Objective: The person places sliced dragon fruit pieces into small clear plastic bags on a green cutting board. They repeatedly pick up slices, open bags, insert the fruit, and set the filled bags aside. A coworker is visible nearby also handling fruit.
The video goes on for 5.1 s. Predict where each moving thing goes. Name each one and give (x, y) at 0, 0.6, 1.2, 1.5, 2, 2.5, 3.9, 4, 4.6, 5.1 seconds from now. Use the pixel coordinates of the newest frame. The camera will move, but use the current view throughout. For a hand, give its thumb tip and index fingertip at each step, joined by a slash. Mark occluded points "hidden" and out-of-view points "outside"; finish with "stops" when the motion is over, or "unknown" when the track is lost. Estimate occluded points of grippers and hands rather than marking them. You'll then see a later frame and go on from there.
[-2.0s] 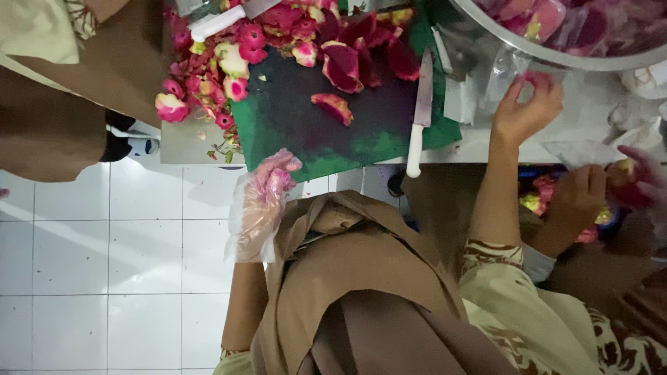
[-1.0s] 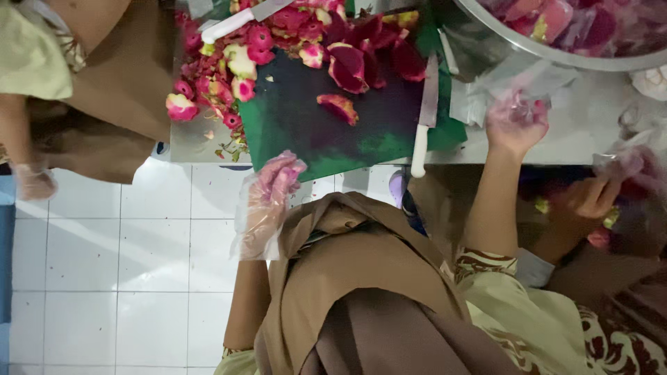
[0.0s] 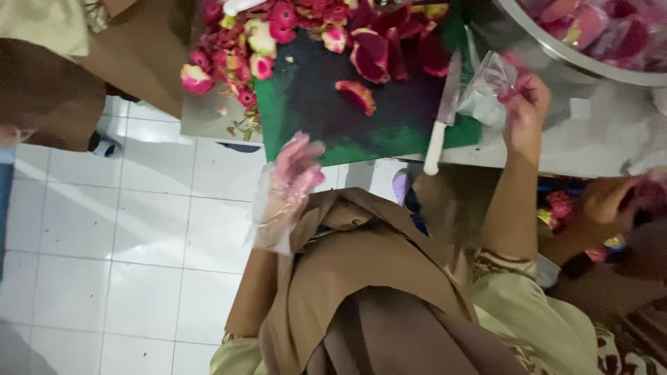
small clear plastic bag: (488, 90) (350, 139) (333, 127) (326, 124) (301, 162) (289, 171) (291, 135) (301, 129) (303, 133) (323, 143)
red dragon fruit wedge: (355, 97) (355, 97) (355, 97) (355, 97) (355, 97) (355, 97) (364, 98) (366, 113) (352, 152) (323, 147)
left hand: (317, 172)/(306, 137) (321, 146)/(325, 148) (289, 151)/(298, 152) (298, 151)/(257, 138) (331, 178)/(328, 160) (293, 163)/(289, 162) (300, 142)/(292, 119) (308, 136)/(301, 112) (334, 154)/(348, 131) (335, 162)/(331, 134)
right hand: (507, 99)/(512, 90) (376, 167)/(378, 130) (386, 128)/(375, 131) (368, 140)/(371, 140) (334, 182)/(340, 178) (325, 172)/(327, 162) (377, 89)/(364, 87) (380, 103)/(363, 101) (370, 142)/(359, 142) (351, 137)/(352, 130)

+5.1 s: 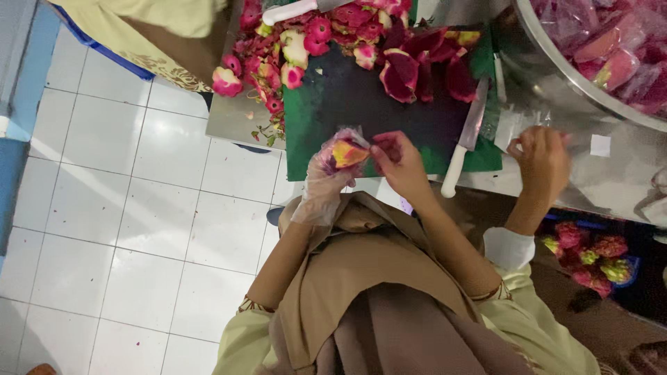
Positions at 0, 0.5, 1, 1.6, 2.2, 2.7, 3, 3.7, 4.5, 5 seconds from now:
small clear plastic bag: (346, 152) (355, 148) (352, 143) (350, 132) (372, 135) (372, 117) (367, 111) (362, 111) (351, 142) (412, 138)
red dragon fruit wedge: (346, 155) (354, 153) (349, 140) (344, 135) (372, 147) (373, 141) (358, 138) (351, 149) (350, 142) (414, 138)
left hand: (356, 171)/(354, 144) (352, 165)/(353, 134) (343, 155)/(345, 115) (347, 126)/(353, 93) (338, 107)/(324, 71) (399, 165)/(360, 110) (364, 143)/(352, 123) (340, 133)/(348, 129) (323, 130)/(334, 128) (382, 137)/(377, 121)
right hand: (374, 149)/(375, 143) (374, 150)/(380, 138) (371, 142)/(380, 131) (365, 135)/(372, 117) (365, 134)/(365, 120) (353, 94)/(360, 66) (387, 51)/(404, 23) (382, 79)/(400, 45) (368, 149)/(365, 118) (436, 127)/(410, 123)

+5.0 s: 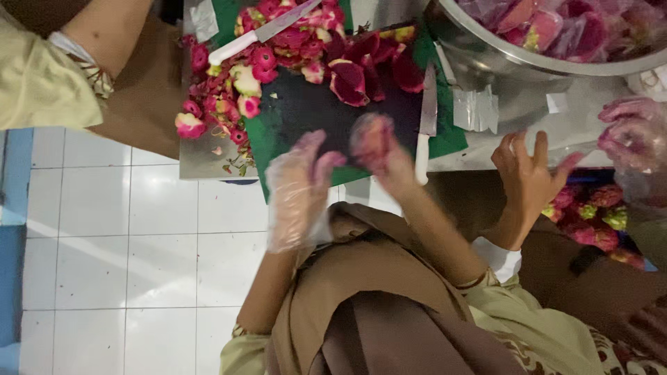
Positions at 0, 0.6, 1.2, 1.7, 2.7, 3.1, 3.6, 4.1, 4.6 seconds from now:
small clear plastic bag: (372, 141) (585, 16) hidden hidden hidden hidden hidden hidden hidden
red dragon fruit wedge: (372, 141) (585, 16) hidden hidden hidden hidden hidden hidden hidden
small clear plastic bag: hidden hidden (490, 98) (500, 101) (347, 166) (337, 160) (348, 150) (330, 159) (326, 147)
left hand: (331, 150)/(324, 136) (270, 179)/(278, 161) (276, 189)/(285, 174) (288, 187)/(295, 182) (315, 165)/(328, 137) (321, 172)/(305, 146) (310, 176)/(295, 153) (329, 184)/(299, 140) (317, 181)/(315, 168)
right hand: (391, 126)/(367, 127) outside (496, 100)/(504, 100) (529, 91)/(536, 104) (363, 166)/(375, 155) (403, 153)/(390, 125) (383, 139)/(364, 138) (350, 166)/(359, 163) (320, 195)/(330, 182)

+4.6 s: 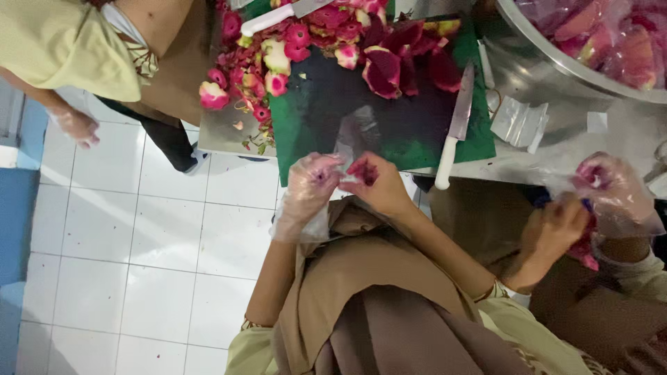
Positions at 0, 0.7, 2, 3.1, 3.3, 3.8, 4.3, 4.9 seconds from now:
small clear plastic bag: (354, 141) (316, 132) (305, 162) (317, 164) (317, 159) stops
dragon fruit wedge with yellow-green tip: (384, 70) (384, 70) (383, 67) (401, 102) (403, 117) (406, 117) (404, 114) (420, 127)
left hand: (341, 174)/(341, 160) (322, 168)/(306, 145) (281, 182)/(289, 169) (286, 187)/(291, 177) (291, 184)/(296, 176) (296, 186)/(302, 179) stops
right hand: (342, 188)/(354, 176) (348, 169)/(346, 163) (385, 76)/(381, 42) (392, 108)/(398, 78) (399, 113)/(411, 94) (412, 102)/(418, 99) (415, 102)/(420, 100) (432, 124)/(432, 120)

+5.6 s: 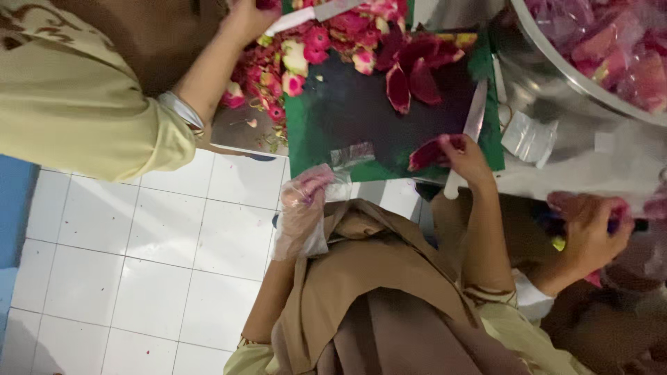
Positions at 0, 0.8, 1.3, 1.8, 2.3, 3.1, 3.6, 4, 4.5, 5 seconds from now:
small clear plastic bag: (344, 162) (330, 126) (348, 122) (349, 129) (350, 129) (373, 133) (371, 142) (375, 146) (387, 154) (398, 128)
dragon fruit wedge with yellow-green tip: (429, 154) (423, 147) (425, 139) (407, 137) (394, 139) (369, 131) (371, 144) (372, 145) (386, 159) (375, 147)
left hand: (321, 185)/(330, 179) (316, 135)/(322, 115) (366, 132)/(369, 119) (387, 145)/(389, 128) (375, 148)/(383, 123) (369, 157)/(378, 114) (367, 159)/(379, 125) (368, 165)/(381, 131) (376, 158)/(385, 116) (374, 138)/(388, 79)
right hand: (441, 140)/(443, 139) (441, 133)/(442, 134) (454, 134)/(449, 132) (430, 139)/(435, 135) (393, 146)/(407, 136) (415, 127)/(422, 111) (394, 138)/(408, 115) (394, 140)/(404, 126) (404, 145)/(415, 135) (422, 147)/(452, 92)

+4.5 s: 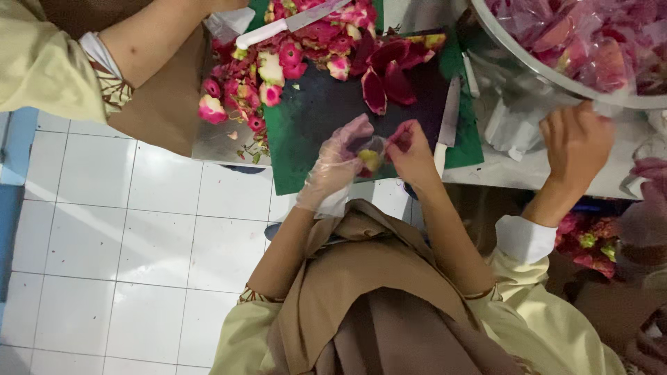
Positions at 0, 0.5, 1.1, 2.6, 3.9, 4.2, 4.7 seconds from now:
small clear plastic bag: (369, 156) (372, 129) (366, 113) (379, 125) (345, 148) (354, 156) (614, 21)
dragon fruit wedge with yellow-green tip: (368, 161) (351, 150) (359, 128) (360, 157) (344, 146) (354, 156) (614, 21)
left hand: (358, 161)/(364, 119) (350, 141)/(357, 81) (355, 161)/(322, 95) (380, 179)/(377, 142) (337, 132)/(343, 127) (350, 152)/(350, 135) (278, 164)/(293, 160)
right hand: (386, 147)/(396, 137) (397, 147)/(423, 92) (357, 106)/(352, 97) (379, 107)/(412, 70) (355, 148)/(345, 125) (366, 140)/(354, 139) (605, 5)/(606, 5)

